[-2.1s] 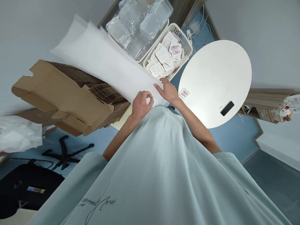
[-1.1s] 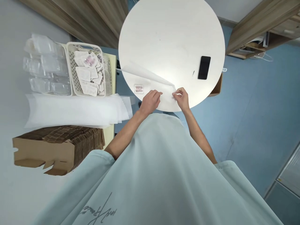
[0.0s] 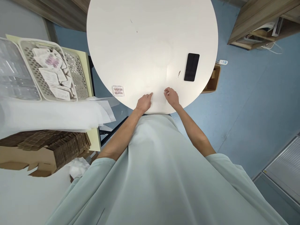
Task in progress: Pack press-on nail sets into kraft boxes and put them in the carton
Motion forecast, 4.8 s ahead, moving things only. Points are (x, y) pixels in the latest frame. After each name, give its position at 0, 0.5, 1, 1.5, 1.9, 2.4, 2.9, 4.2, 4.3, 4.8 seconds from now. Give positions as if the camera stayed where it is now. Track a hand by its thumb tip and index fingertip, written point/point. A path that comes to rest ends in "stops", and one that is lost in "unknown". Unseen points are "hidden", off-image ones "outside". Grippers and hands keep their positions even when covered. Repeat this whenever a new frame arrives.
white foam wrap sheet: (158, 78) (157, 75) (158, 76) (152, 75) (152, 76) (153, 77) (153, 76) (146, 71) stops
pink press-on nail set: (118, 91) (118, 91) (117, 88) (120, 91) (121, 91) (148, 93) stops
left hand: (148, 101)/(151, 93) (147, 99)/(149, 92) (128, 94)/(125, 85) (122, 95)/(121, 87) (125, 95)/(122, 87) (153, 99)/(151, 88) (153, 98)/(151, 89) (141, 95)/(142, 95) stops
right hand: (165, 92)/(164, 92) (189, 60)/(188, 62) (185, 66)/(183, 66) (163, 93)/(163, 89) (162, 96)/(164, 93) (164, 99)/(167, 99) (165, 100)/(166, 98) (149, 97)/(149, 97) (152, 96)/(153, 95) (149, 94)/(151, 95)

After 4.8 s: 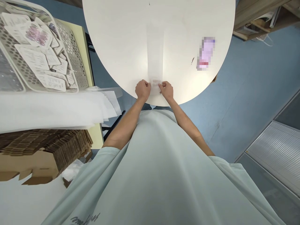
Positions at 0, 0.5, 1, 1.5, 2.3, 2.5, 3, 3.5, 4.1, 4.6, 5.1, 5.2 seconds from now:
white foam wrap sheet: (155, 58) (157, 57) (159, 59) (155, 65) (151, 63) (151, 63) (150, 59) (152, 72) (151, 72) (152, 71) (152, 86) (152, 88)
left hand: (149, 84)/(149, 85) (160, 89)/(161, 82) (158, 90)/(161, 82) (156, 94)/(160, 87) (152, 84)/(150, 84) (150, 80)/(148, 84) (157, 76)/(155, 74) (157, 93)/(155, 83) (150, 85)/(148, 86) (154, 78)/(151, 73) (154, 100)/(154, 89) (152, 100)/(154, 89)
right hand: (159, 83)/(160, 84) (159, 83)/(160, 84) (159, 81)/(161, 86) (165, 91)/(159, 84) (161, 82)/(159, 81) (160, 79)/(159, 81) (155, 77)/(152, 73) (158, 92)/(153, 83) (157, 81)/(156, 81) (154, 76)/(153, 71) (158, 96)/(152, 88) (156, 98)/(153, 89)

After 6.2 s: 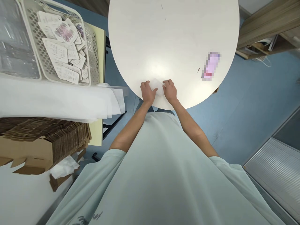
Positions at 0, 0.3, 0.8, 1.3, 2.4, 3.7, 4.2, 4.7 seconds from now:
white foam wrap sheet: (157, 88) (157, 90) (144, 83) (137, 78) stops
kraft cardboard mailer box: (22, 156) (22, 156) (22, 156) (22, 156) (22, 156) (6, 154) (9, 155) outside
left hand: (157, 88)/(151, 83) (154, 89)/(151, 90) (142, 86)/(140, 80) (133, 81)/(133, 78) (145, 105)/(146, 102) (48, 149)/(58, 143) (53, 146)/(62, 141) outside
right hand: (163, 84)/(162, 83) (163, 90)/(161, 86) (149, 86)/(150, 83) (143, 82)/(143, 78) (159, 101)/(159, 99) (63, 150)/(62, 143) (72, 140)/(63, 132) (61, 148)/(51, 140)

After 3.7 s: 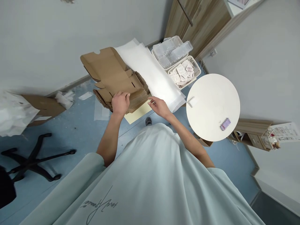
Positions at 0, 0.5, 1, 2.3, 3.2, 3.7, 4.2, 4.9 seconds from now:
kraft cardboard mailer box: (114, 78) (113, 79) (117, 65) (210, 114) (205, 113) stops
left hand: (128, 95)/(131, 97) (131, 97)/(133, 98) (123, 82)/(127, 71) (199, 122)/(199, 123) (191, 118)/(191, 118) (189, 116)/(192, 112) unknown
right hand: (148, 103)/(146, 99) (146, 102)/(142, 95) (148, 101)/(145, 93) (212, 126)/(212, 128) (202, 119)/(206, 115) (196, 127)/(204, 118) stops

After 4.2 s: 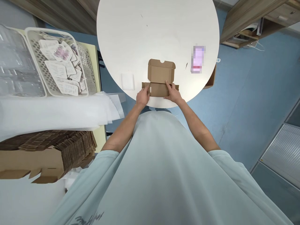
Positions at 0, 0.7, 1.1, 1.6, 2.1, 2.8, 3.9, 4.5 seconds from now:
right hand: (163, 99)/(165, 79) (163, 98)/(164, 79) (163, 99)/(164, 80) (161, 99)/(163, 79) (170, 91)/(174, 79) (167, 92)/(168, 93) (169, 91)/(171, 95) (172, 93)/(172, 97)

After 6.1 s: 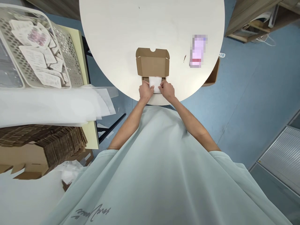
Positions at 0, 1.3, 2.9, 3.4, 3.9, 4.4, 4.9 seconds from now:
kraft cardboard mailer box: (153, 70) (153, 71) (155, 87) (157, 89) (157, 88) (157, 87) (156, 84)
left hand: (152, 87)/(150, 84) (145, 61)/(134, 50) (143, 92)/(147, 95) (145, 95)/(148, 93) (145, 95)/(147, 93) (146, 94)/(148, 94) (145, 92)/(147, 91)
right hand: (160, 87)/(160, 85) (163, 64)/(165, 57) (164, 94)/(164, 93) (166, 97)/(165, 96) (165, 98)/(164, 96) (165, 94)/(165, 94) unknown

